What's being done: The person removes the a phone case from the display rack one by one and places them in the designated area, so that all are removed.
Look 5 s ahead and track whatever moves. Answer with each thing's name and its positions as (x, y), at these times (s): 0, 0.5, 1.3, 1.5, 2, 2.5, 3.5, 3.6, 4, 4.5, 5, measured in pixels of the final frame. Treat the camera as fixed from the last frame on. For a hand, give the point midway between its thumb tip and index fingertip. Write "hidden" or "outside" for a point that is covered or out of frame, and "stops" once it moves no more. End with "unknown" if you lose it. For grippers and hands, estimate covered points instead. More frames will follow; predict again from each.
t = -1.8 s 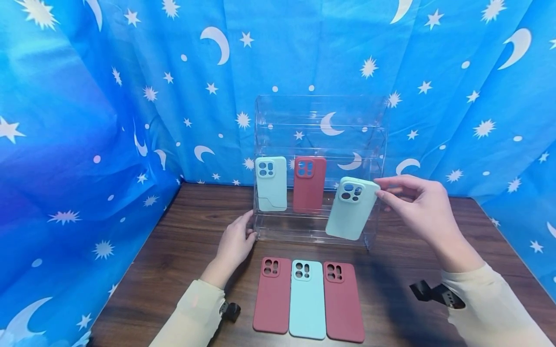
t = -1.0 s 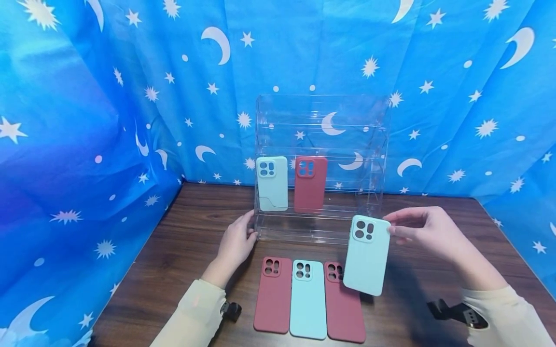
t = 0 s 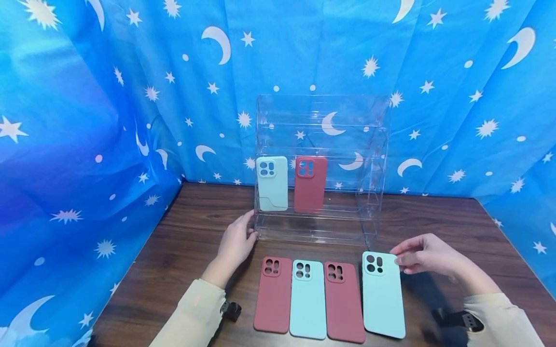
right hand: (397, 258) (391, 262) (389, 266) (390, 267) (387, 261) (369, 247) (340, 190) (338, 186) (335, 172) (331, 162) (328, 163)

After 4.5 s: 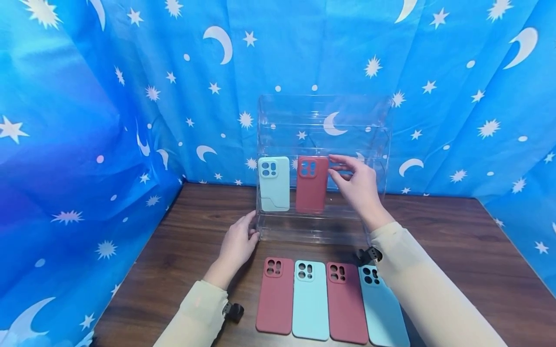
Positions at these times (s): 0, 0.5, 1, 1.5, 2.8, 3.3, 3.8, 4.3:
dark red phone case: (312, 184) (311, 184) (313, 185) (313, 183) (323, 188) (327, 201) (336, 219) (350, 233)
right hand: (333, 162) (330, 163) (332, 164) (333, 163) (348, 169) (352, 179) (357, 194) (369, 204)

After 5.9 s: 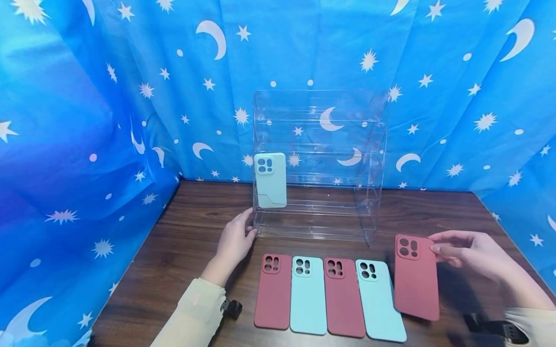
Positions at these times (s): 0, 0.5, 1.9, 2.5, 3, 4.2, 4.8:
dark red phone case: (416, 277) (422, 293) (418, 302) stops
right hand: (433, 243) (435, 259) (426, 266) (427, 261) (390, 246) (310, 192) (294, 168)

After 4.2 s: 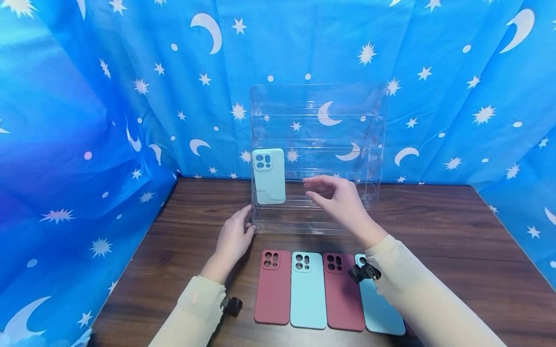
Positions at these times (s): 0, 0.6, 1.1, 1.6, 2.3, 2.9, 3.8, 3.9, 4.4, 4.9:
mint green phone case: (269, 175) (269, 175) (269, 175) (268, 176) (269, 176) (275, 174) (310, 180) (317, 183) (346, 194) (368, 211)
right hand: (309, 188) (293, 164) (287, 154) (284, 154) (285, 156) (294, 155) (336, 162) (344, 164) (375, 175) (397, 188)

